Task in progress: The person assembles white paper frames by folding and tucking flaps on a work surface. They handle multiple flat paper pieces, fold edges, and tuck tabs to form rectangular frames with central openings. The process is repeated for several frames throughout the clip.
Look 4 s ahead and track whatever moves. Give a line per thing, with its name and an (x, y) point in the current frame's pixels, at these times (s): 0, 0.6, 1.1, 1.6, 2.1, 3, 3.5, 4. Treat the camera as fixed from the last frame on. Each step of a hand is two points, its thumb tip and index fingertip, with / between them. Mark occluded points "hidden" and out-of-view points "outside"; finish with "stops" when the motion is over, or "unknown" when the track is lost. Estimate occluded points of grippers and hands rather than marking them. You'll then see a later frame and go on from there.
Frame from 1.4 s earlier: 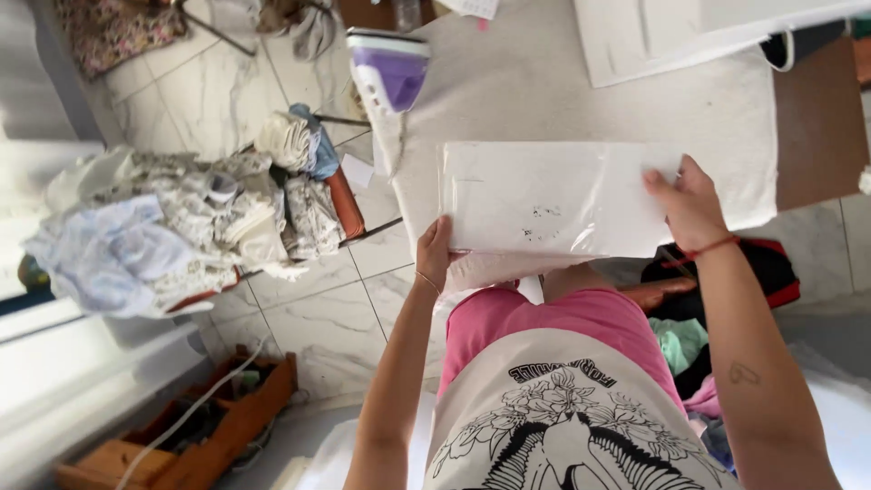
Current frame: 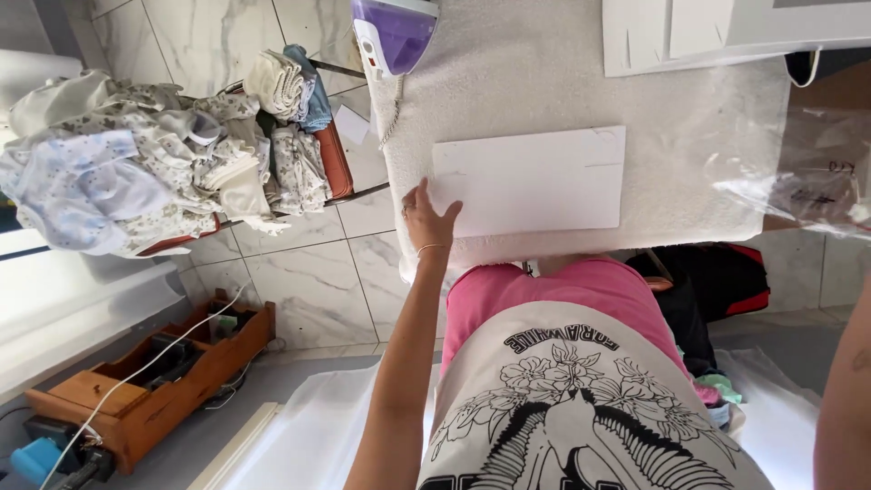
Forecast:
white cardboard box blank with window: (528, 182) (517, 185) (513, 191) (497, 193) (489, 164) (497, 161) stops
stack of flat white cardboard blanks: (528, 182) (510, 188) (496, 194) stops
left hand: (460, 207)/(430, 181) (445, 226)/(431, 199) (439, 231)/(421, 212) (403, 247)/(414, 243) (444, 240)/(422, 204) (487, 218)/(455, 183) (437, 261)/(421, 247) (484, 288)/(466, 247)

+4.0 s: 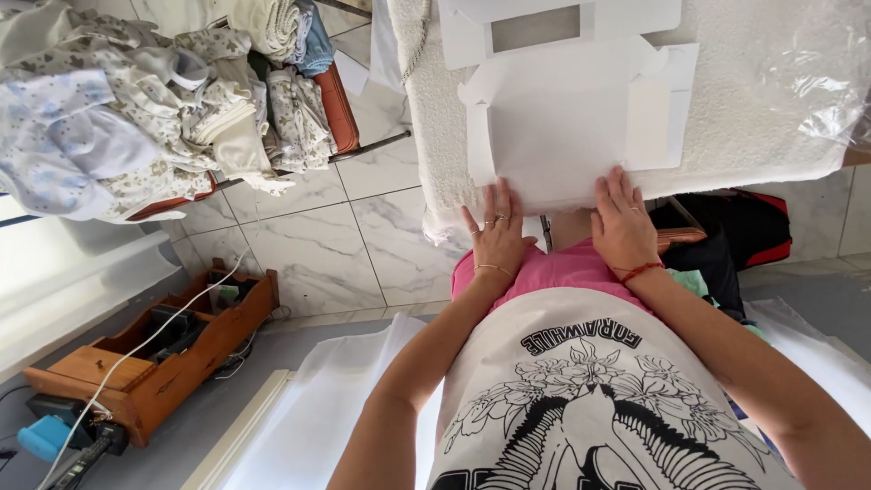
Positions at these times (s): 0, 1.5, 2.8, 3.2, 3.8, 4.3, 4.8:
left hand: (535, 241)/(515, 194) (509, 164)/(488, 143) (625, 158)/(625, 134) (623, 159)/(624, 140) (622, 159)/(626, 140) (438, 193)/(472, 162) (512, 165)/(509, 157)
right hand: (596, 212)/(602, 176) (614, 140)/(636, 128) (634, 197)/(639, 195) (638, 188)/(648, 188) (635, 153)/(644, 155) (481, 207)/(497, 192) (528, 206)/(536, 212)

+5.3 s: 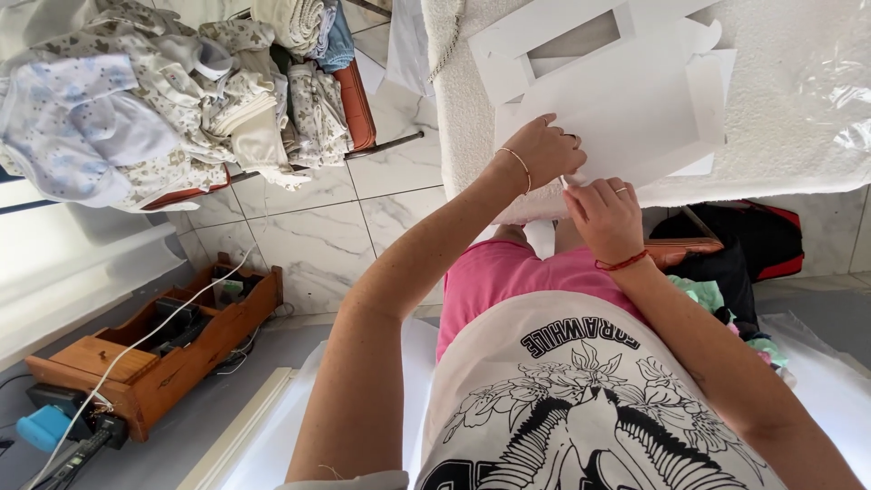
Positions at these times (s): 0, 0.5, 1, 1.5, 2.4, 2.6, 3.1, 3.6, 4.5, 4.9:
white cardboard box blank with window: (602, 84) (603, 82) (591, 84) (591, 133) (597, 137) (596, 140) (605, 142) (605, 141) (594, 138) (597, 141)
left hand: (568, 171)/(568, 162) (574, 173)/(576, 168) (524, 155)/(513, 159) (517, 153)/(490, 151) (563, 112)/(547, 90) (583, 95)/(588, 44) (592, 40)/(574, 50) (599, 41)/(582, 50) (513, 144)/(521, 111) (585, 116)/(543, 99)
right hand: (568, 191)/(575, 191) (561, 182)/(588, 181) (696, 123)/(721, 105) (685, 148)/(688, 149) (662, 126)/(668, 127) (697, 99)/(715, 86) (694, 98)/(729, 86) (651, 127)/(674, 87) (606, 117)/(641, 28) (665, 87)/(719, 30)

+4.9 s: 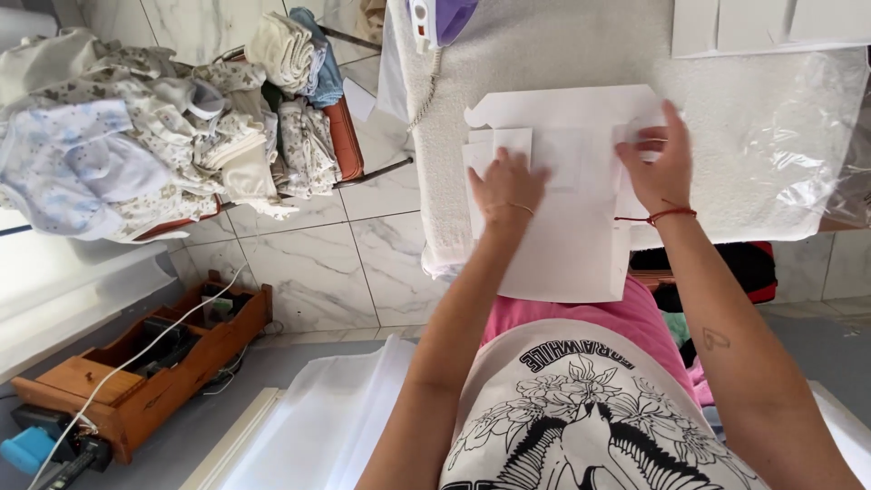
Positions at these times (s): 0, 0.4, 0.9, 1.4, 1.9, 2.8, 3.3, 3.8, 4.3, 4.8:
white cardboard box blank with window: (561, 191) (566, 192) (559, 196) (554, 195) (555, 192) (551, 198) (548, 206) stops
left hand: (550, 166)/(513, 147) (621, 149)/(601, 128) (619, 165)/(616, 161) (472, 127)/(450, 110) (505, 137)/(492, 101) (606, 168)/(607, 167) (610, 169)/(604, 178) (607, 178)/(607, 176) (606, 177)/(602, 181) (612, 171)/(599, 185)
right hand: (619, 146)/(664, 99) (667, 114)/(670, 97) (642, 122)/(639, 115) (640, 113)/(627, 95) (609, 98)/(623, 93) (629, 102)/(628, 105) (624, 130)/(627, 121) (627, 133)/(635, 127) (627, 138)/(637, 131) (627, 140)/(637, 134)

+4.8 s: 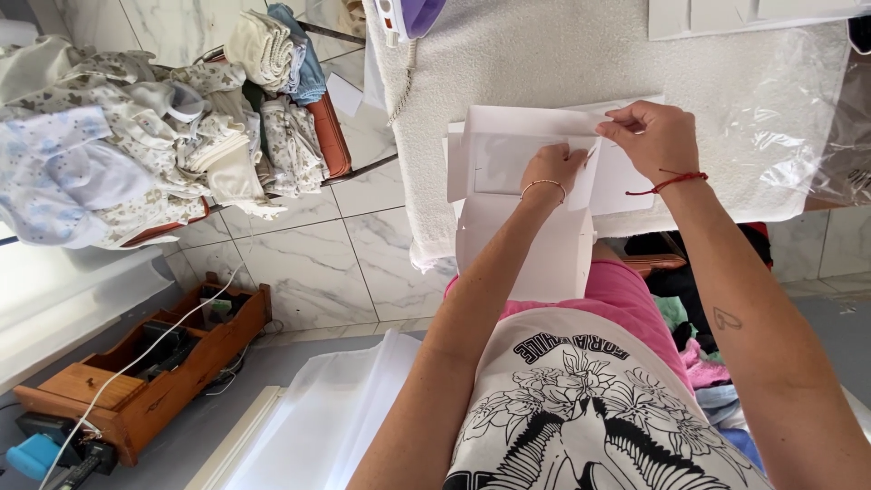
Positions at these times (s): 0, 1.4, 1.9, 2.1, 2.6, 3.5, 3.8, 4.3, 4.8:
white cardboard box blank with window: (527, 199) (519, 207) (507, 214) (511, 211) (506, 215) (508, 216) (511, 214) stops
left hand: (586, 157)/(576, 172) (438, 171)/(436, 141) (443, 170)/(454, 161) (461, 171)/(471, 164) (453, 169)/(467, 159) (459, 174)/(464, 168) (461, 183)/(453, 184) (467, 182)/(462, 186) (463, 178)/(461, 188)
right hand: (599, 126)/(609, 119) (463, 139)/(466, 141) (481, 101)/(470, 107) (489, 91)/(482, 101) (493, 123)/(473, 139) (469, 133)/(466, 144) (467, 145)/(474, 149) (475, 137)/(469, 132) (472, 147)/(477, 138)

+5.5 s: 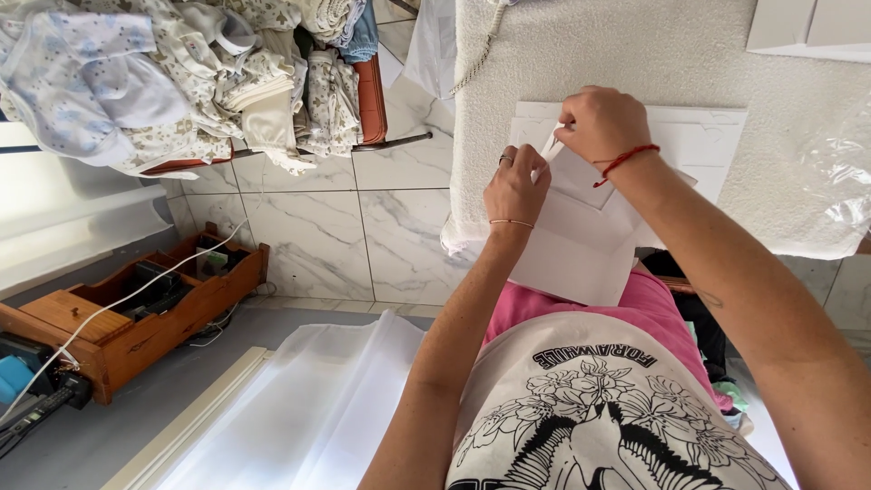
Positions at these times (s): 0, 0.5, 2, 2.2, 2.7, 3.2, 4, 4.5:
white cardboard box blank with window: (582, 218) (581, 175) (585, 184) (584, 175) (577, 194) (575, 187) (592, 161) (581, 181)
left hand: (542, 166)/(535, 168) (511, 149)/(500, 136) (618, 216)/(614, 208) (624, 225)/(613, 222) (616, 226)/(614, 217) (627, 218)/(622, 213) (647, 194)/(639, 194) (645, 181)/(638, 180)
right hand: (565, 130)/(566, 130) (687, 158)/(701, 146) (619, 199)/(646, 192) (618, 195)/(649, 191) (622, 205)/(645, 203) (636, 207)/(649, 210) (660, 196)/(657, 181) (659, 191)/(652, 167)

